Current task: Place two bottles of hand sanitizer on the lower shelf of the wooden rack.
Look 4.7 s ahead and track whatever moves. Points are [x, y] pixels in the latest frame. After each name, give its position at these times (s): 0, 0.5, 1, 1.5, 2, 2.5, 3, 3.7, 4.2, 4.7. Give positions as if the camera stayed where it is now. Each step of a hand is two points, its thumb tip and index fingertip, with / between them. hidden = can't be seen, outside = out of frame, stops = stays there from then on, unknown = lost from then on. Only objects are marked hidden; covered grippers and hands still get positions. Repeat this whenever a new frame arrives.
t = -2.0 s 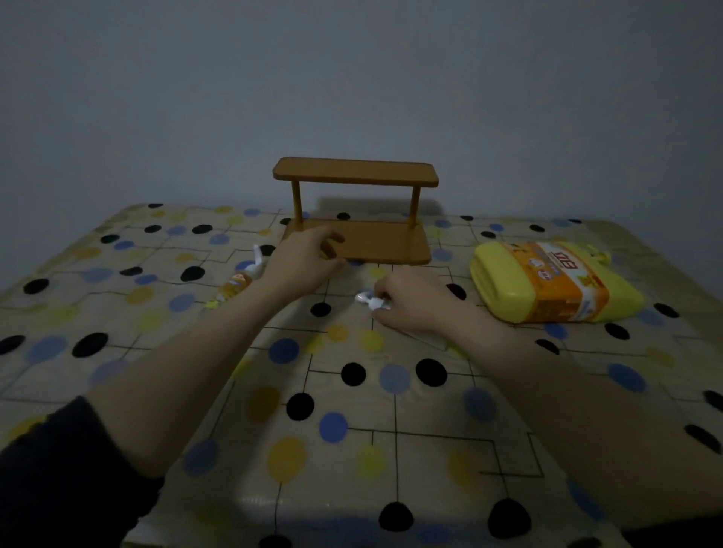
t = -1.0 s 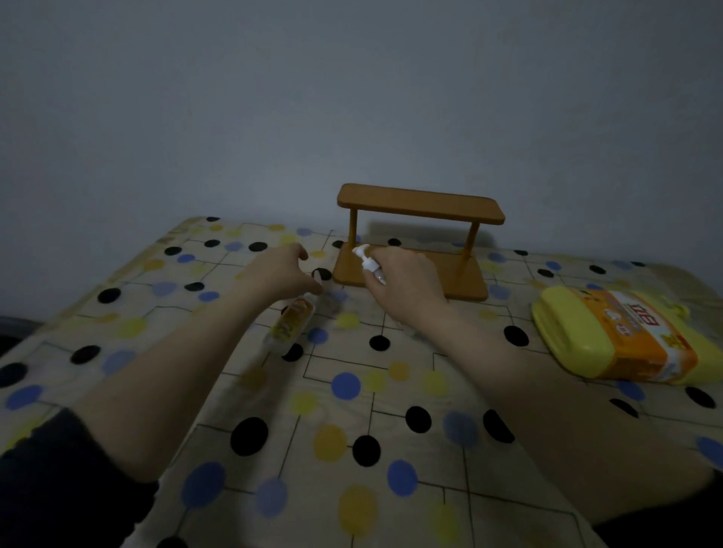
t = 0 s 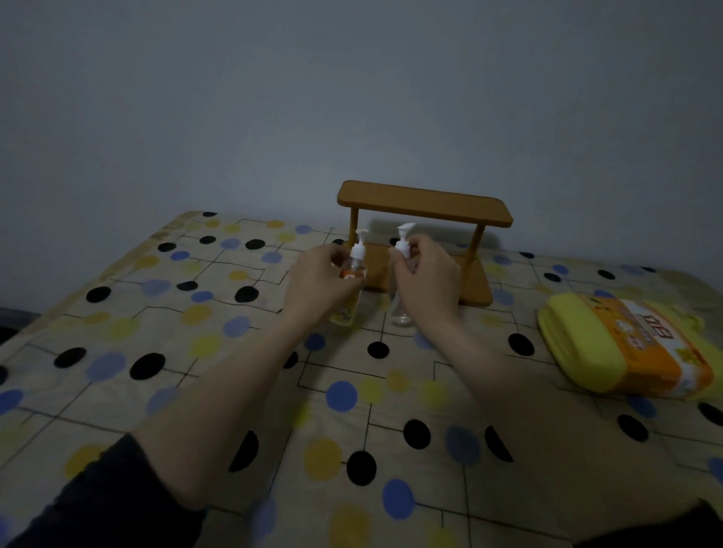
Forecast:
small clear pump bottle: [401, 282] [406, 283] [404, 290] [403, 289] [402, 289] [403, 290] [401, 288] [405, 286] [427, 251] [429, 256]
small clear pump bottle: [351, 284] [367, 281] [367, 284] [369, 283] [370, 282] [373, 284] [374, 284] [379, 280] [405, 241] [406, 253]
left hand: [366, 274]/[356, 261] [384, 279]/[366, 258] [383, 283]/[364, 267] [388, 280]/[365, 262] [388, 279]/[364, 263] [387, 286]/[368, 260] [390, 294]/[371, 267] [394, 293]/[383, 279] [413, 254]/[404, 238] [417, 267]/[407, 251]
right hand: [396, 246]/[401, 254] [401, 253]/[410, 262] [394, 262]/[410, 265] [394, 275]/[411, 255] [385, 290]/[395, 271] [402, 269]/[416, 251] [383, 294]/[404, 269] [383, 298]/[397, 292] [409, 253]/[418, 249] [415, 262]/[423, 249]

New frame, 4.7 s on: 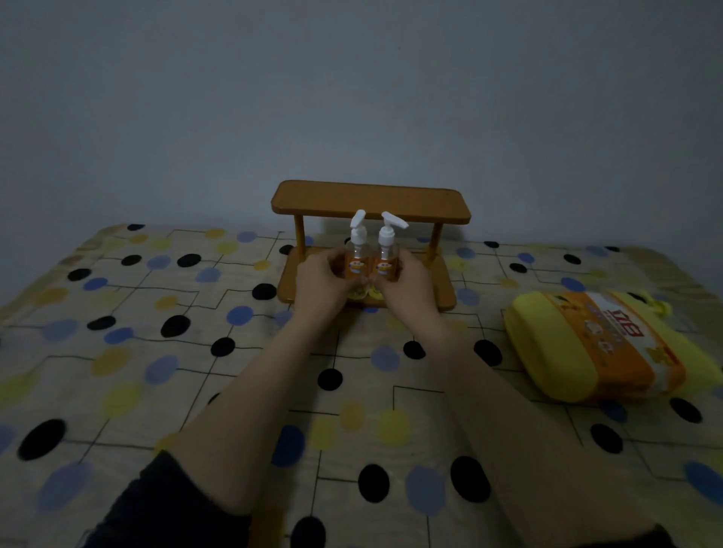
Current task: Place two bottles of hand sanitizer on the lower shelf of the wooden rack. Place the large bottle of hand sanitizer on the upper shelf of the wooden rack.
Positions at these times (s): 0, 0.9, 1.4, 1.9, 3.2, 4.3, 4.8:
large yellow pump jug with orange label: [604, 345] [604, 345] [604, 345] [603, 347] [560, 303] [539, 313] [554, 205]
left hand: [370, 277]/[358, 258] [356, 280]/[343, 253] [443, 281]/[431, 262] [627, 343]/[579, 277] [633, 311]/[566, 251] [578, 342]/[509, 253] [585, 198]/[515, 132]
right hand: [367, 271]/[375, 255] [380, 275]/[389, 260] [448, 275]/[468, 240] [625, 296]/[659, 277] [614, 235]/[645, 215] [561, 315]/[618, 299] [597, 175]/[642, 165]

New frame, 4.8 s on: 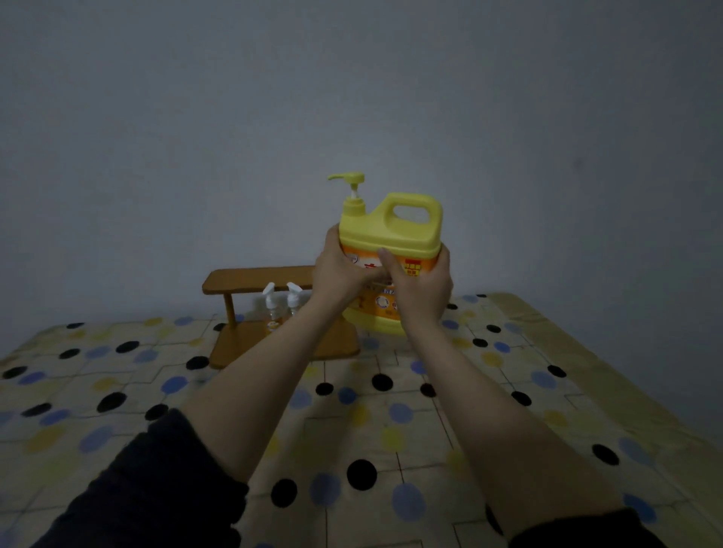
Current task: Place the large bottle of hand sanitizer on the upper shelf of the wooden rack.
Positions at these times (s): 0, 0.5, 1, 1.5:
large yellow pump jug with orange label: [387, 267] [315, 204] [285, 220] [277, 225]
left hand: [391, 260]/[353, 227] [322, 191]/[277, 164] [289, 205]/[245, 184] [285, 210]/[235, 196]
right hand: [381, 247]/[419, 239] [307, 179]/[340, 177] [278, 197]/[306, 196] [278, 208]/[298, 207]

